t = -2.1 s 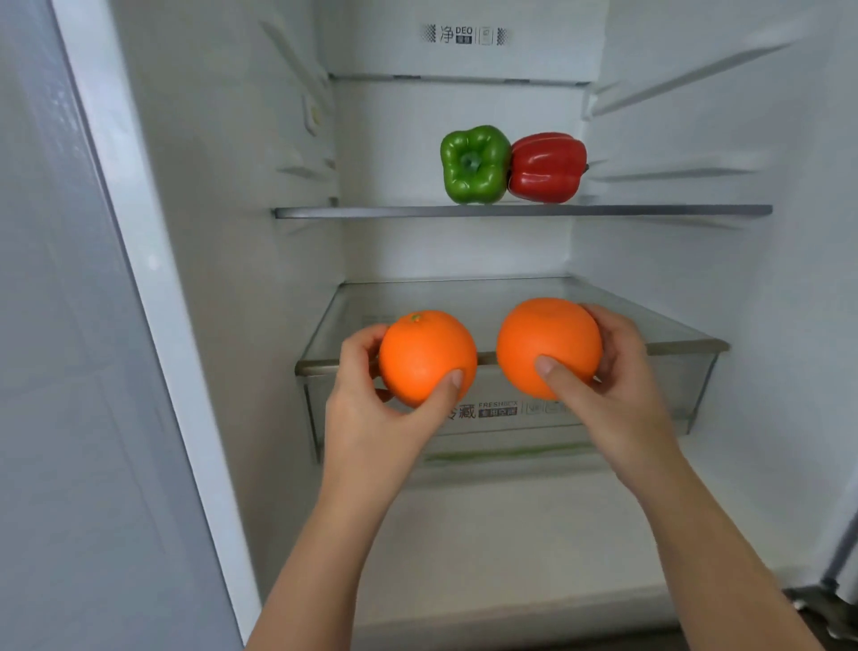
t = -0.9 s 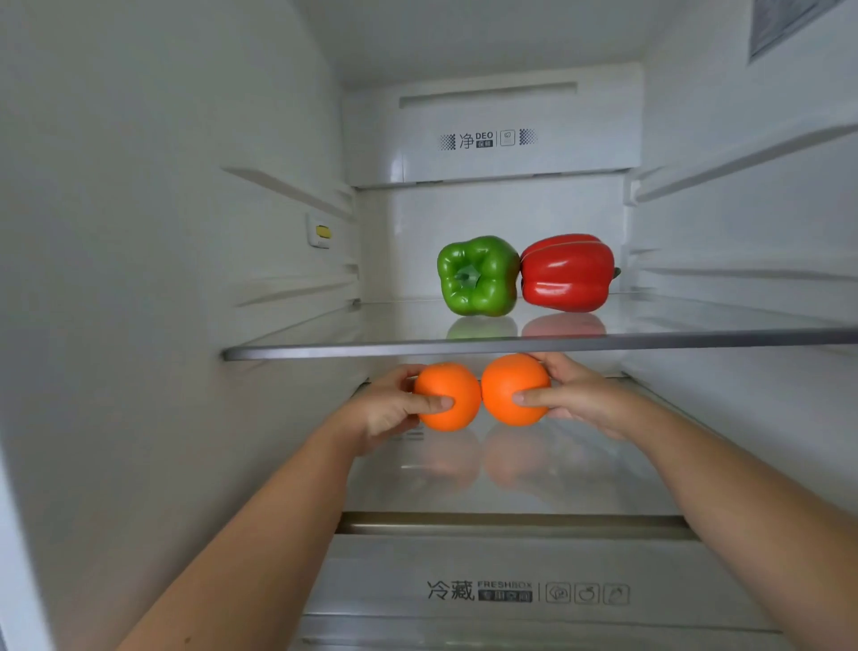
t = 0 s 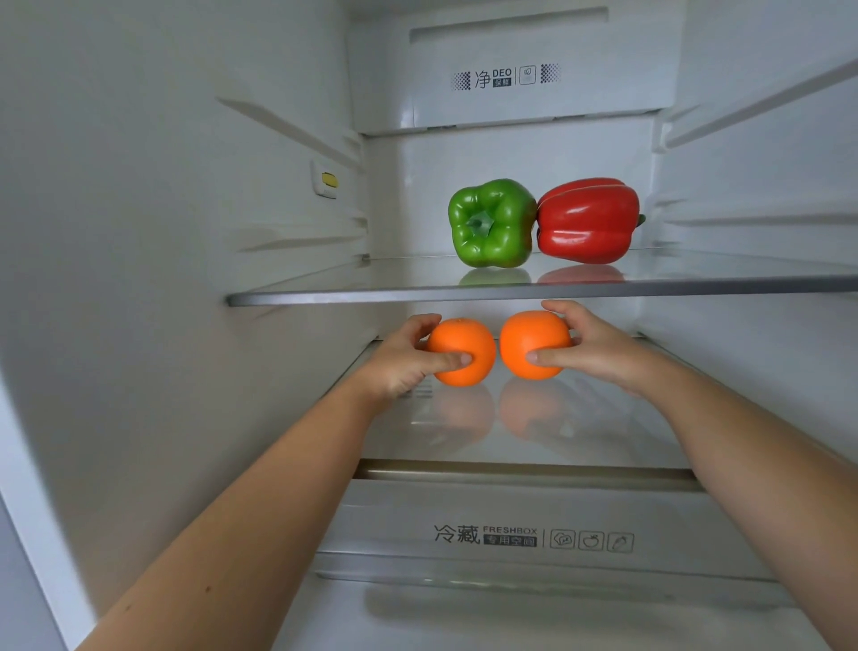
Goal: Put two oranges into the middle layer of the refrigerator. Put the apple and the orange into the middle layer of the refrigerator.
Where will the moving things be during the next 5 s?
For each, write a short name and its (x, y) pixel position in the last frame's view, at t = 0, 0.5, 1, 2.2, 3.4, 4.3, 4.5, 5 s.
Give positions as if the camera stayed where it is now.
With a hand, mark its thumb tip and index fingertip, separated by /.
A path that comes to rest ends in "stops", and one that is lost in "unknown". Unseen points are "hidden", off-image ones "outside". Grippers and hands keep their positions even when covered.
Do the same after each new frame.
left hand: (467, 360)/(442, 316) (441, 374)/(413, 330) (342, 550)/(330, 504) unknown
right hand: (526, 354)/(537, 298) (534, 357)/(549, 297) (382, 507)/(384, 449) unknown

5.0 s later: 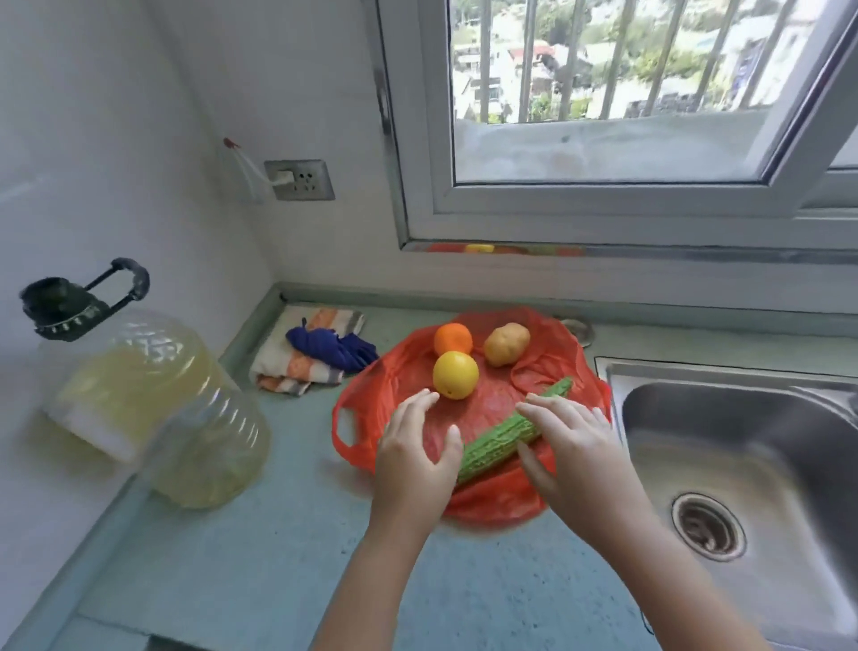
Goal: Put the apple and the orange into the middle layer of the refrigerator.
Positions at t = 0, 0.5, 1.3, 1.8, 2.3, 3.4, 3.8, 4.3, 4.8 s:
yellow apple: (456, 375) (456, 375) (441, 367) (406, 346) (400, 354) (417, 333) (475, 358) outside hidden
flattened orange with green stem: (453, 341) (453, 341) (453, 341) (452, 341) (454, 355) (496, 348) (578, 391) outside hidden
left hand: (457, 423)/(443, 392) (445, 364)/(434, 345) (452, 369)/(427, 348) (415, 348)/(392, 332) (409, 354)/(385, 341) (429, 345)/(394, 309) (474, 392)/(471, 330) outside/(784, 621) unknown
right hand: (522, 447)/(520, 409) (469, 384)/(473, 354) (468, 351)/(468, 334) (446, 329)/(460, 319) (443, 359)/(458, 332) (475, 360)/(509, 323) (536, 403)/(606, 369) outside unknown

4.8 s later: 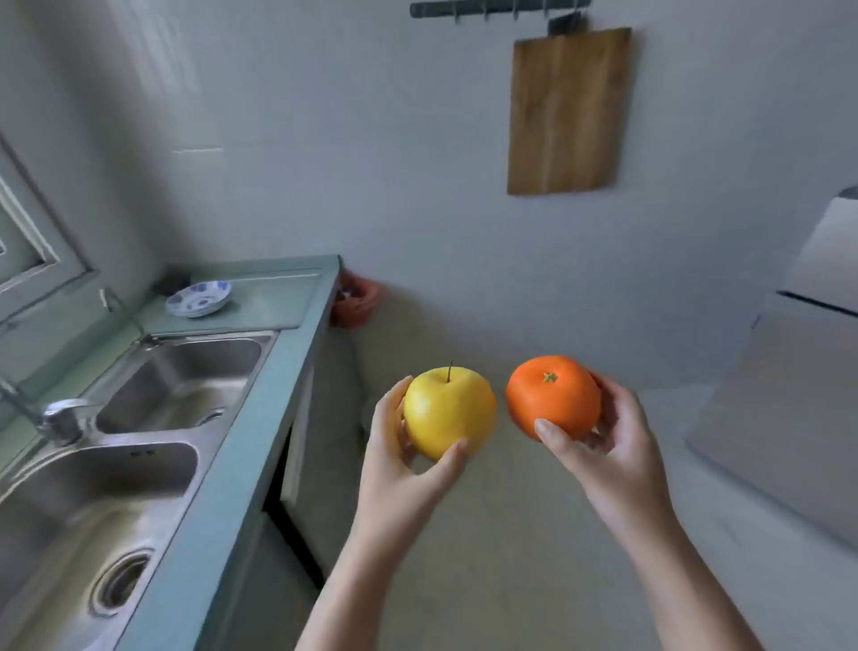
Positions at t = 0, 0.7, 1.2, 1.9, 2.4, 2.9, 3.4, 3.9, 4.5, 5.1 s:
yellow apple: (449, 412) (830, 314) (848, 223) outside outside outside outside stops
flattened orange with green stem: (552, 399) outside outside outside outside outside outside outside stops
left hand: (472, 450)/(426, 381) (849, 341)/(810, 294) (855, 238)/(838, 211) outside outside outside outside outside outside outside
right hand: (541, 435)/(570, 375) outside outside outside outside outside outside outside outside outside

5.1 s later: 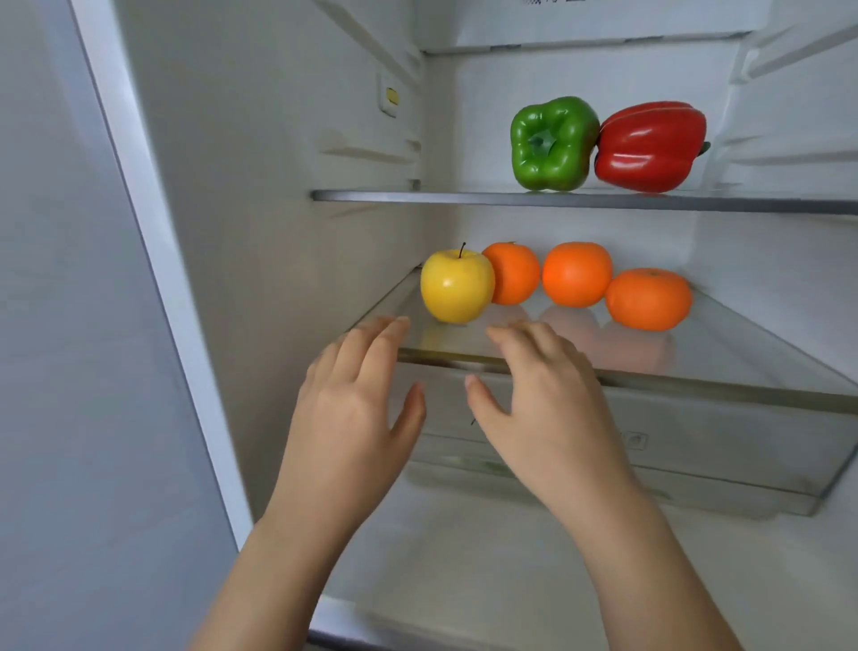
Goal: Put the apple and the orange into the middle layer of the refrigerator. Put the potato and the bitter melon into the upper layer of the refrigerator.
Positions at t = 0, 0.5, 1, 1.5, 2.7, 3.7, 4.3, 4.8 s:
left hand: (414, 381)/(400, 325) (222, 549)/(210, 479) unknown
right hand: (473, 377)/(488, 341) (261, 527)/(280, 465) unknown

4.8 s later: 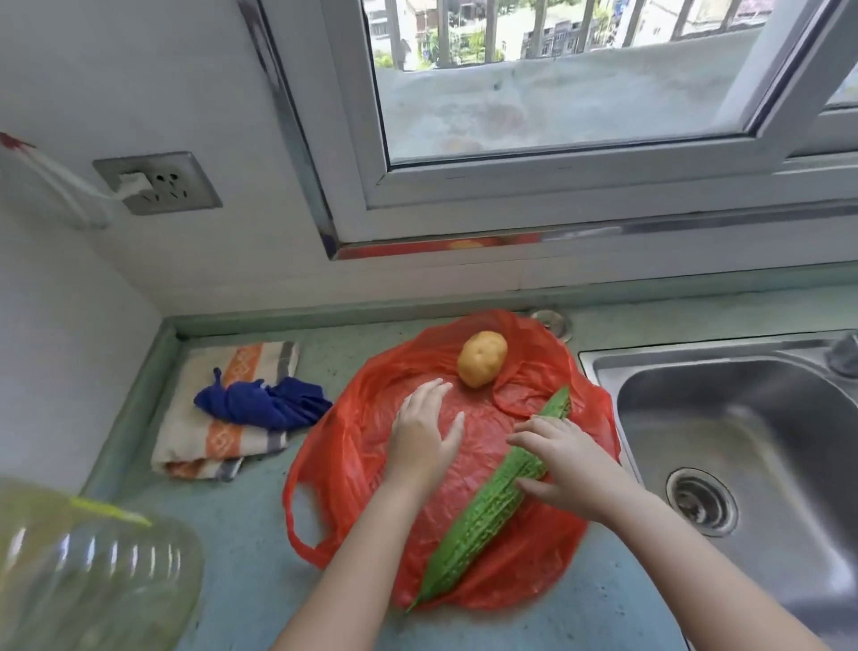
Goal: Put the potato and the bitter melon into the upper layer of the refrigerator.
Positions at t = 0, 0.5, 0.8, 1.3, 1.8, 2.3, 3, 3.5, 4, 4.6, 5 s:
potato: (481, 358) (484, 358) (484, 356) (428, 404) (363, 503) (270, 472) (469, 527) hidden hidden hidden hidden
green bitter melon: (496, 499) (496, 499) (503, 477) (497, 491) (491, 475) (449, 391) (775, 612) hidden hidden hidden hidden
left hand: (461, 413)/(450, 388) (489, 371)/(464, 343) (495, 367)/(467, 337) (445, 421)/(408, 384) (396, 528)/(335, 488) (317, 525)/(215, 461) outside/(429, 501) unknown
right hand: (507, 471)/(497, 424) (512, 469)/(499, 429) (516, 469)/(500, 433) (501, 506)/(473, 465) (484, 501)/(456, 459) (437, 425)/(440, 374) (700, 616)/(777, 546) unknown

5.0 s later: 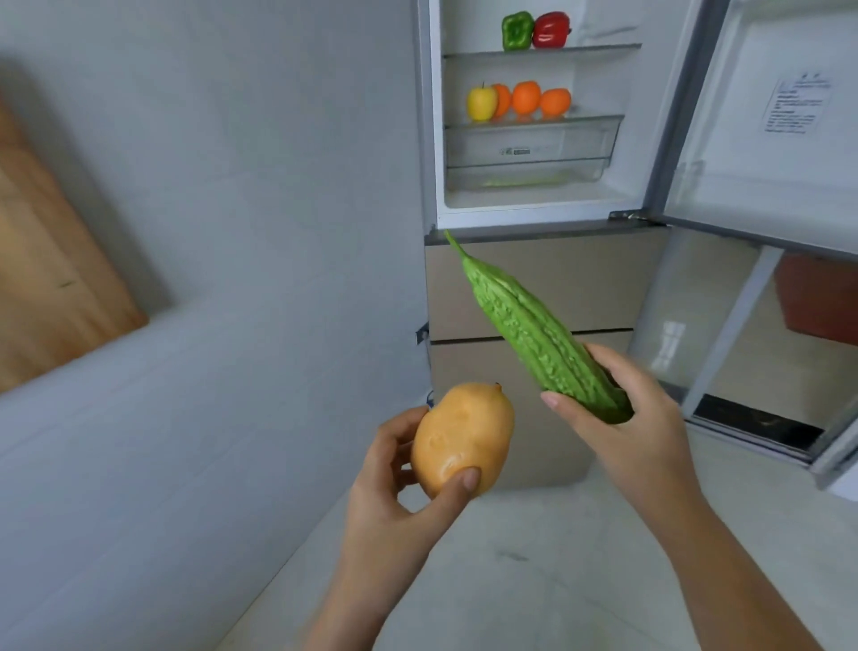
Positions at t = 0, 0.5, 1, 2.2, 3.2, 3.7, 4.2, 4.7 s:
potato: (463, 439) (552, 260) (528, 186) (515, 19) (495, 32) stops
green bitter melon: (566, 362) (603, 240) (583, 169) (565, 9) (563, 29) stops
left hand: (478, 481)/(440, 416) (563, 276)/(529, 251) (534, 198)/(514, 180) (519, 36)/(505, 7) (493, 38)/(489, 14) (494, 44)/(487, 9) (495, 45)/(485, 2) (508, 55)/(502, 44)
right hand: (540, 398)/(561, 350) (595, 263)/(605, 224) (574, 182)/(579, 157) (542, 26)/outside (529, 46)/(524, 21) (529, 43)/(526, 19) (532, 35)/(532, 10) (542, 31)/(543, 25)

